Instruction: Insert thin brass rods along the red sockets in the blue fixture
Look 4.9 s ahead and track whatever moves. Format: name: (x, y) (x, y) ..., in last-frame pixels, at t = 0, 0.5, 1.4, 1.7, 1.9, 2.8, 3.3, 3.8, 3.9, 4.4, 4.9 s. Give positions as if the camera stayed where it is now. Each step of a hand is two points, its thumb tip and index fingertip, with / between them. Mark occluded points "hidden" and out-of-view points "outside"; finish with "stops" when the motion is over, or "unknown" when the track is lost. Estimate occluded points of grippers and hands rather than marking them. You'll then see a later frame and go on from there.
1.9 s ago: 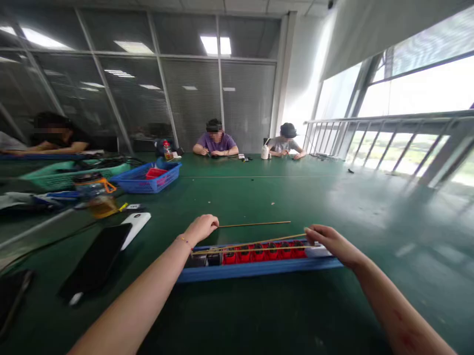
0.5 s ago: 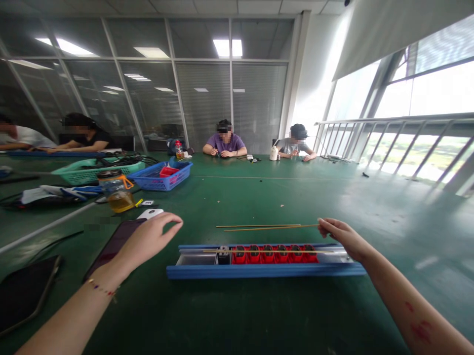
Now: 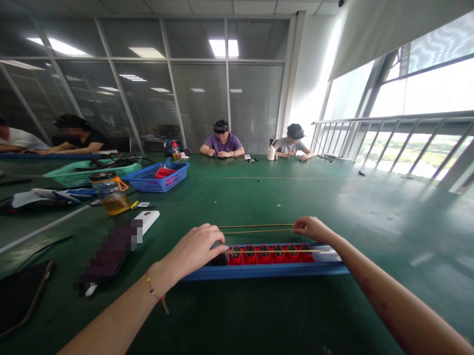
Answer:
thin brass rod: (253, 225) (253, 225) (253, 225) (257, 225) (259, 226) (262, 223) (267, 242) (260, 245) stops
thin brass rod: (259, 232) (255, 231) (258, 230) (259, 229) (258, 228) (261, 223) (266, 243) (260, 247) stops
thin brass rod: (259, 250) (261, 251) (264, 233) (260, 231) (258, 229) (261, 225) (265, 244) (259, 249) stops
left hand: (228, 244)/(224, 246) (222, 252)/(222, 254) (230, 234)/(230, 236) (232, 232)/(232, 229) (228, 229)/(231, 226) (229, 221)/(226, 228) (226, 240)/(227, 241) (223, 243)/(218, 245) (223, 243)/(217, 247) (223, 244)/(217, 251) (222, 246)/(220, 250)
right hand: (293, 231)/(295, 232) (292, 229)/(295, 230) (296, 222)/(292, 219) (290, 233)/(285, 224) (292, 230)/(285, 227) (301, 228)/(298, 225) (314, 236)/(313, 239) (307, 241)/(312, 245) (307, 241)/(313, 245) (307, 243)/(307, 248) (307, 242)/(307, 247)

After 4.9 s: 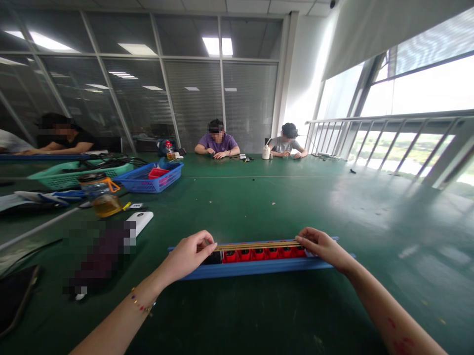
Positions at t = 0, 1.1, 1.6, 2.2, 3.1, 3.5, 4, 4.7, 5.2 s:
thin brass rod: (253, 244) (252, 243) (234, 222) (253, 228) stops
thin brass rod: (253, 246) (251, 246) (248, 247) (248, 246) (275, 221) (262, 231) (252, 231) stops
thin brass rod: (253, 248) (251, 248) (248, 249) (248, 249) (248, 249) (248, 249) (248, 249) (253, 248) (255, 222)
left hand: (216, 245)/(214, 249) (211, 246)/(210, 250) (191, 212)/(192, 212) (215, 227)/(216, 228) (219, 232)/(218, 234) (218, 231)/(217, 234) (226, 228)/(222, 231) (225, 248)/(226, 253) (216, 225)/(215, 230)
right hand: (299, 238)/(299, 242) (298, 241)/(298, 242) (301, 239)/(299, 234) (301, 241)/(304, 244) (327, 217)/(329, 230) (304, 229)/(307, 233) (291, 231)/(290, 231) (293, 228)/(292, 229) (294, 226)/(291, 226)

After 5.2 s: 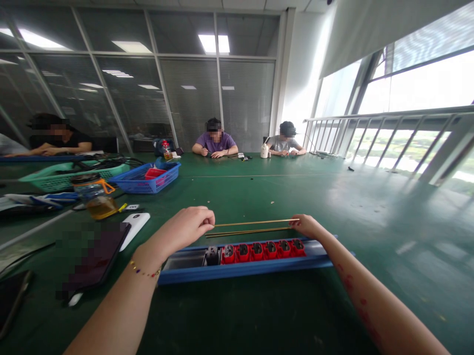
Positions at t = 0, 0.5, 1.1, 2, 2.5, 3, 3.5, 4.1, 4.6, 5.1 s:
thin brass rod: (249, 232) (249, 232) (253, 231) (255, 219) (259, 240) (256, 244) (253, 244) (253, 238) (241, 219) (254, 229)
thin brass rod: (249, 233) (249, 233) (253, 232) (255, 220) (259, 240) (256, 246) (253, 246) stops
thin brass rod: (253, 222) (259, 233) (255, 234) (255, 221) (259, 241) (256, 246) (253, 247) stops
left hand: (213, 225)/(212, 231) (228, 236)/(228, 237) (218, 236)/(222, 229) (216, 225)/(220, 224) (219, 237)/(217, 240) (216, 242)/(213, 245) (217, 244)/(216, 245) (217, 234)/(216, 237) (211, 214)/(209, 217) (222, 230)/(221, 232)
right hand: (294, 225)/(290, 225) (295, 225)/(293, 227) (288, 232)/(287, 229) (293, 220)/(288, 221) (303, 232)/(303, 236) (300, 239)/(304, 241) (300, 240)/(297, 241) (301, 239)/(297, 237) (307, 239)/(307, 247) (308, 240)/(311, 251)

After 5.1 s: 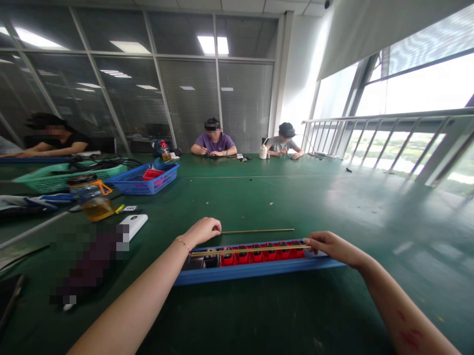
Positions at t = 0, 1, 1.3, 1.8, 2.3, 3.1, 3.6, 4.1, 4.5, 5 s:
thin brass rod: (250, 249) (263, 231) (257, 233) (257, 232) (256, 233) (256, 233) (253, 233) (252, 233) (251, 234) (251, 228)
thin brass rod: (250, 251) (250, 251) (250, 251) (250, 251) (250, 252) (258, 233) (253, 233) (252, 234) (251, 234) (251, 229)
right hand: (307, 241)/(310, 252) (305, 225)/(310, 233) (293, 233)/(294, 232) (294, 225)/(296, 229) (298, 246)/(308, 256) (297, 229)/(308, 237) (291, 229)/(289, 230) (291, 231)/(284, 230) (289, 233)/(284, 232) (285, 226)/(283, 231)

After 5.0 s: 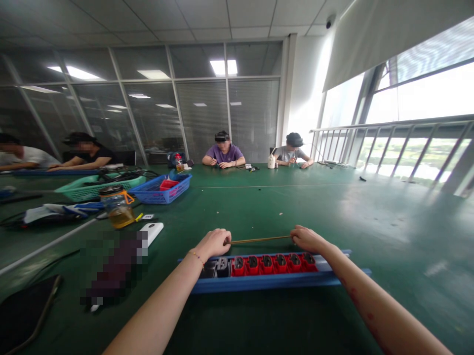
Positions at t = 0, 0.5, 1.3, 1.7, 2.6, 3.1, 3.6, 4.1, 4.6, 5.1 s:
thin brass rod: (261, 239) (261, 233) (267, 234) (273, 243) (271, 255) stops
thin brass rod: (261, 239) (261, 234) (267, 234) (273, 244) (271, 258) stops
thin brass rod: (261, 240) (261, 236) (267, 235) (273, 245) (271, 258) stops
left hand: (229, 245)/(229, 245) (237, 236)/(231, 243) (237, 231)/(234, 237) (237, 240)/(230, 252) (234, 252)/(228, 256) (232, 250)/(225, 259) (234, 254)/(227, 260) (234, 254)/(229, 261) (235, 254)/(229, 258) (236, 257)/(231, 264)
right hand: (295, 237)/(293, 242) (297, 232)/(292, 235) (304, 233)/(298, 232) (310, 245)/(316, 250) (310, 250)/(313, 254) (309, 250)/(315, 255) (311, 252)/(314, 257) (311, 252)/(314, 259) (312, 253)/(318, 260) (314, 255)/(321, 265)

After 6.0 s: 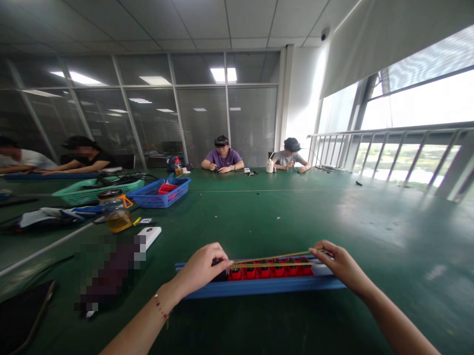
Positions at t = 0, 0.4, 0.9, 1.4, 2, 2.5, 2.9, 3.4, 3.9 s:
thin brass rod: (263, 257) (264, 256) (264, 243) (255, 239) (254, 241) (249, 241) stops
thin brass rod: (259, 264) (259, 264) (259, 264) (259, 264) (258, 262) (274, 246) (260, 246) (253, 247) (251, 246)
thin brass rod: (259, 266) (259, 266) (259, 266) (259, 266) (259, 266) (259, 266) (259, 266) (261, 264) (264, 242)
left hand: (232, 260)/(229, 268) (230, 258)/(230, 262) (226, 245)/(229, 248) (226, 239)/(225, 243) (227, 243)/(227, 245) (214, 234)/(214, 239) (229, 267)/(229, 265) (228, 265)/(231, 270) (216, 246)/(218, 251)
right hand: (312, 252)/(314, 257) (315, 249)/(317, 255) (317, 245)/(312, 241) (311, 255)/(315, 263) (312, 254)/(316, 265) (327, 235)/(329, 248) (302, 240)/(307, 247) (293, 243)/(292, 244) (292, 243)/(289, 244)

